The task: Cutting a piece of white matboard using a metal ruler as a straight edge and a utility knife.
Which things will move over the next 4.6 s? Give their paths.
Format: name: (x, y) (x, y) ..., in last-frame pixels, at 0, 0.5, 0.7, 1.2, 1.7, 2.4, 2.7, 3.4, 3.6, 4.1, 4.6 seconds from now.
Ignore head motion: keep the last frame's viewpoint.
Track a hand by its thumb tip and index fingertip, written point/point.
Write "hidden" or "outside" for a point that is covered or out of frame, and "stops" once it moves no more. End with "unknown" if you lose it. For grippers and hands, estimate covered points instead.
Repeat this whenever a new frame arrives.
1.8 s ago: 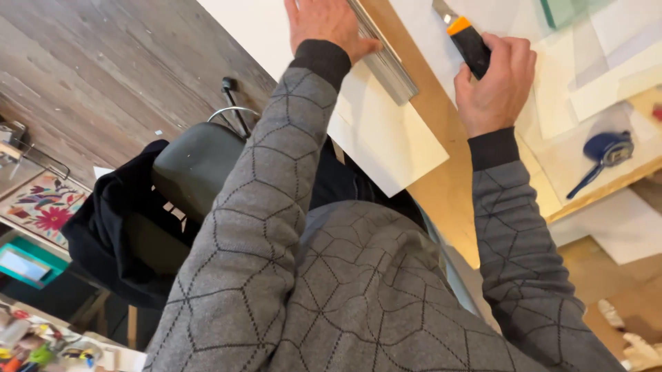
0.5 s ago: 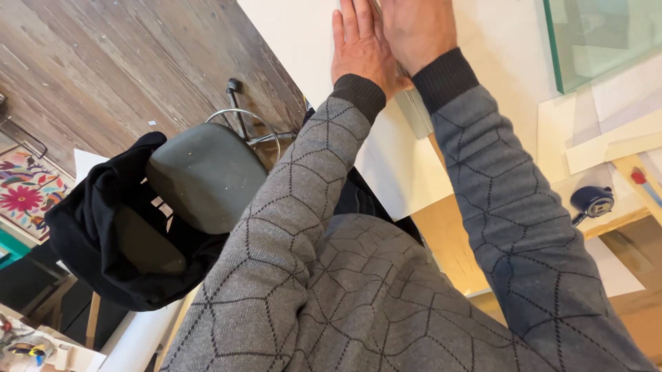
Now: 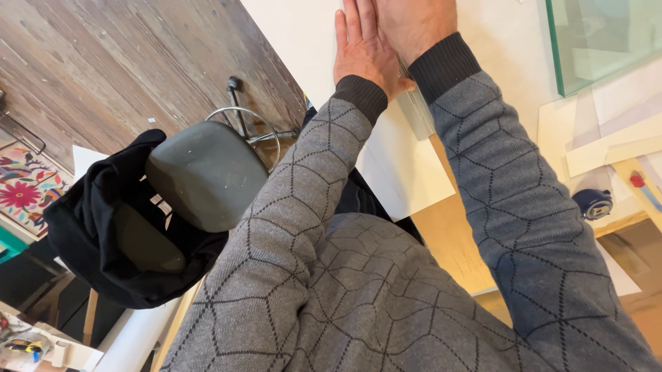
black and orange utility knife: hidden hidden outside (417, 61) (442, 117) (481, 154) (433, 46) outside outside (439, 95) (483, 157)
metal ruler: (411, 101) (405, 97) (392, 47) (393, 47) (399, 50) (403, 56) (405, 49) (403, 49) (403, 50) (404, 52) (405, 56)
left hand: (413, 83)/(370, 2) (410, 88)/outside (410, 97)/outside (415, 89)/outside (415, 90)/outside (418, 88)/outside (422, 87)/outside (423, 95)/outside (421, 94)/outside (422, 83)/outside (418, 91)/outside

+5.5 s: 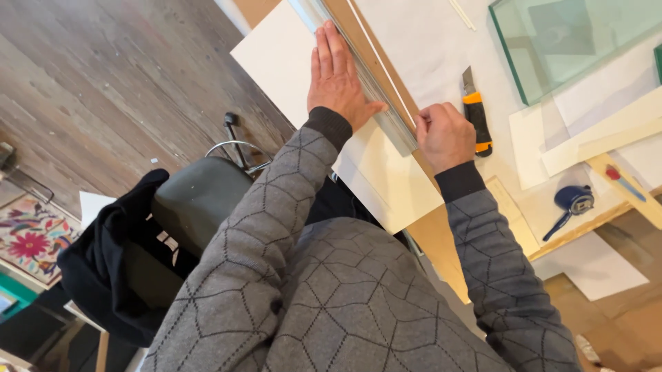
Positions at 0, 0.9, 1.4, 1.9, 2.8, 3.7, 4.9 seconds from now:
metal ruler: (355, 70) (355, 57) (382, 87) (396, 111) (394, 110) stops
thin white matboard strip: (383, 64) outside hidden hidden hidden hidden hidden
left hand: (386, 103)/(337, 32) (375, 113)/(347, 37) (342, 84)/(356, 42) (332, 65)/(346, 17) (328, 58)/(338, 6) (345, 40)/(358, 2) (338, 23)/(347, 13)
right hand: (418, 118)/(425, 118) (430, 4)/(437, 9) (447, 144)/(457, 141) (436, 183)/(456, 181) (435, 178)/(453, 177) (438, 180)/(450, 179) (444, 179)/(448, 178)

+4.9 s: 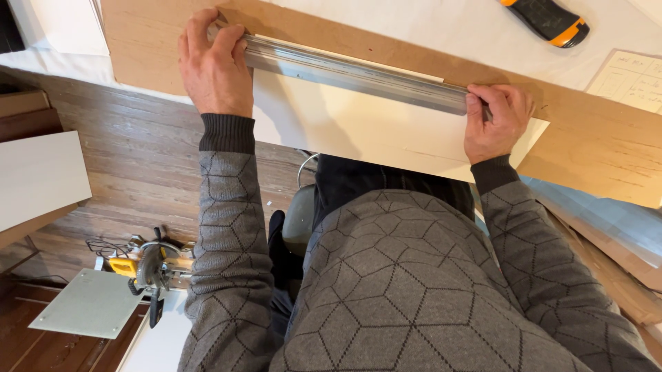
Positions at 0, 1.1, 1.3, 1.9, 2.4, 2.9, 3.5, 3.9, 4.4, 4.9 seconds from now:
left hand: (241, 44)/(239, 30) (247, 43)/(233, 44) (286, 50)/(235, 45) (324, 60)/(237, 42) stops

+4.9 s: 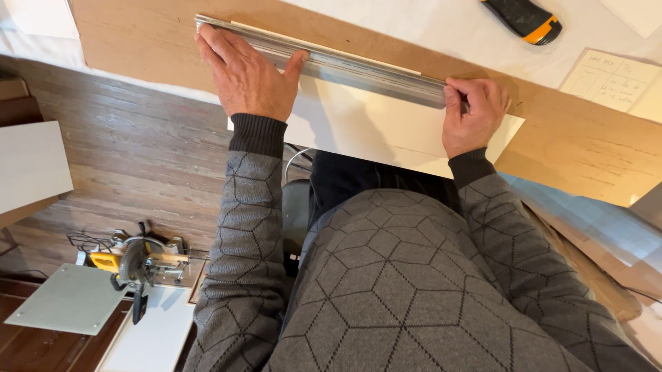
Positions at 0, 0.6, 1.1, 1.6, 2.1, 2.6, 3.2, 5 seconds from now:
black and orange utility knife: (518, 16) (518, 16) (518, 16) (518, 16) (402, 4) (220, 35) (229, 38) (433, 90)
metal ruler: (327, 64) (324, 62) (322, 59) (317, 47) (292, 52) (300, 62) (306, 60) (316, 53)
left hand: (305, 51)/(215, 31) (302, 47)/(211, 27) (327, 47)/(240, 27) (338, 49)/(259, 29) (340, 60)/(248, 34) (336, 62)/(252, 28) (337, 66)/(252, 34) (335, 58)/(266, 37)
right hand: (445, 86)/(449, 84) (443, 84)/(446, 80) (423, 77)/(426, 72) (456, 39)/outside (410, 28)/outside (246, 42)/(212, 20) (247, 40)/(221, 26) (445, 105)/(415, 87)

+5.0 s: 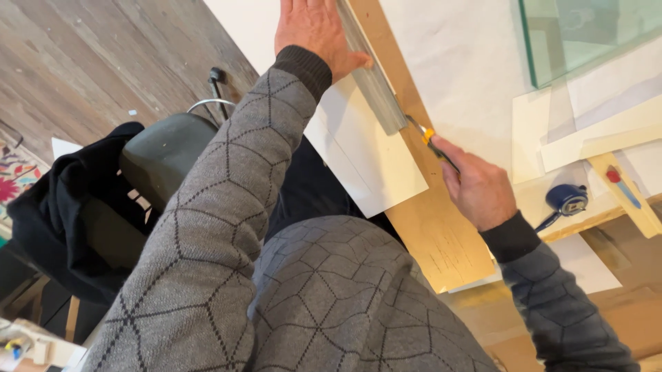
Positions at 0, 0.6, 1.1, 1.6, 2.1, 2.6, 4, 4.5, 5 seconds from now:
black and orange utility knife: (439, 149) (363, 8) outside (378, 52) (413, 114) (427, 111) hidden (424, 143) (409, 101)
metal ruler: (357, 41) (353, 44) (347, 46) (351, 47) (352, 43) (352, 42) (348, 53) (354, 43) (353, 44)
right hand: (441, 166)/(434, 139) (371, 34)/outside outside unknown

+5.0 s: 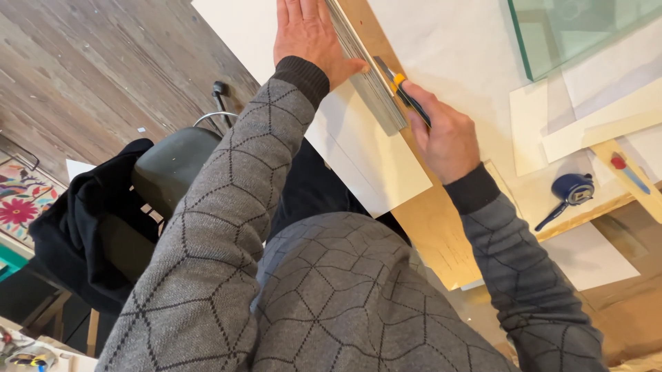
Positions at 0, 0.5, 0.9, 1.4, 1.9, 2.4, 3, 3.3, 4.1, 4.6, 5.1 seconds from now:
black and orange utility knife: (410, 99) (444, 71) (467, 97) stops
metal ruler: (353, 45) (351, 43) (346, 39) (336, 19) (341, 23) (373, 44) (383, 83) stops
thin white matboard strip: (363, 46) (363, 46) (363, 46) outside hidden hidden hidden hidden hidden hidden hidden
left hand: (365, 63)/outside (368, 61)/outside (370, 60)/outside (365, 71)/outside (352, 76)/outside (338, 48)/outside (329, 40)/(338, 4) (333, 29)/outside (331, 33)/outside (330, 31)/outside (328, 30)/outside
right hand: (411, 114)/(409, 82) (436, 92)/(444, 55) (420, 73)/(434, 48) outside/(436, 4) unknown

